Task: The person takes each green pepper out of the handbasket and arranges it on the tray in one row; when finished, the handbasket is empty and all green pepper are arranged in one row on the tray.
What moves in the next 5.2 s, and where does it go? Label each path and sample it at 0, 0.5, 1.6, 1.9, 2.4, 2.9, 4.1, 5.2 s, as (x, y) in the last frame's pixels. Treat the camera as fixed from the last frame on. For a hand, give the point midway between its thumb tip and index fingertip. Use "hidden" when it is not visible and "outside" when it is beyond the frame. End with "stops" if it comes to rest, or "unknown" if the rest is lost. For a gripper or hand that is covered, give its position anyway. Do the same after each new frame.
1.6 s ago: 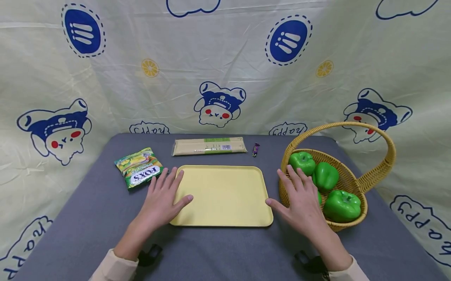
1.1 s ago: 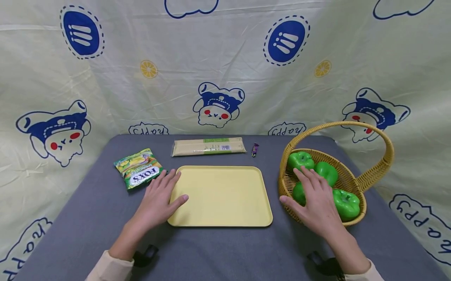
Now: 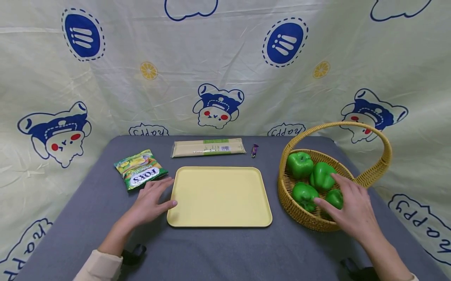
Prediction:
green bell pepper: (338, 202) (338, 202) (339, 205) (340, 205) (340, 205) (341, 203) (288, 188) (236, 188)
left hand: (185, 190) (183, 193) (182, 198) (182, 199) (182, 200) stops
right hand: (329, 184) (339, 188) (342, 197) (344, 197) (345, 197) (345, 194) (295, 182) (245, 183)

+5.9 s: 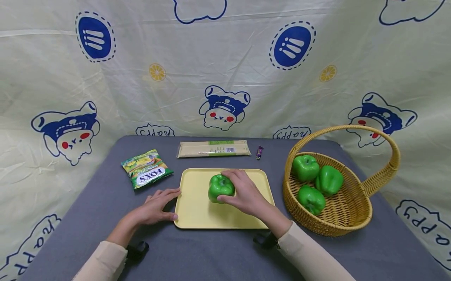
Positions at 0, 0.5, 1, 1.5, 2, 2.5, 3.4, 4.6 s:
green bell pepper: (221, 188) (206, 192) (198, 192) (192, 193) (188, 194) stops
right hand: (227, 185) (212, 188) (204, 188) (197, 189) (194, 190) (196, 189) (229, 186) (297, 189)

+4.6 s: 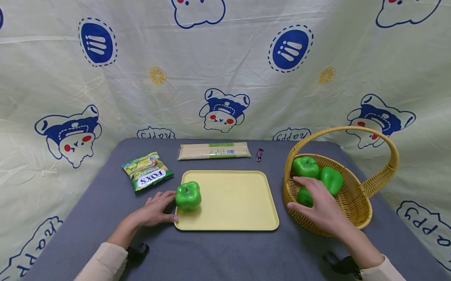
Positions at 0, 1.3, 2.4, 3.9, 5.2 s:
green bell pepper: (306, 198) (306, 198) (310, 201) (311, 199) (298, 188)
right hand: (297, 190) (321, 198) (318, 200) (317, 194) (306, 185)

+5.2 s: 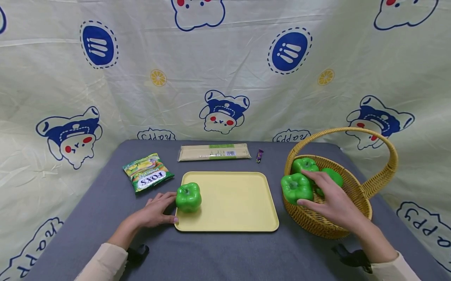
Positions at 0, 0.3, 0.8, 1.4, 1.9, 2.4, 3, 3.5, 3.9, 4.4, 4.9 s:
green bell pepper: (297, 188) (288, 187) (268, 189) (244, 190) (230, 193) (220, 194) (214, 196) stops
right hand: (305, 186) (297, 185) (278, 187) (253, 187) (241, 189) (231, 189) (224, 191) (224, 191) (226, 192) (237, 185) (259, 176)

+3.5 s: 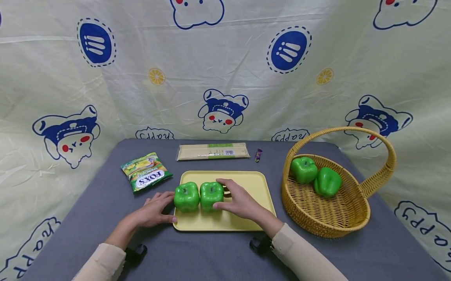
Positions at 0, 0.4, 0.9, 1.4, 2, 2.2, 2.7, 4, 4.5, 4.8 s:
right hand: (223, 191) (225, 191) (236, 184) (258, 176) (284, 169) (290, 169) (309, 164) (312, 153) (309, 159) (308, 161)

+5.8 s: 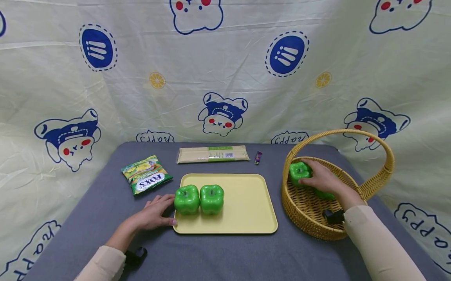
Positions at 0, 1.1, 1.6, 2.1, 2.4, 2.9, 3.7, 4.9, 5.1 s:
green bell pepper: (300, 173) (305, 163) (312, 164) (311, 170) (307, 175) (290, 187) (263, 200) (240, 198) (238, 197)
right hand: (306, 170) (313, 157) (320, 159) (320, 166) (315, 172) (299, 184) (272, 196) (248, 192) (247, 192)

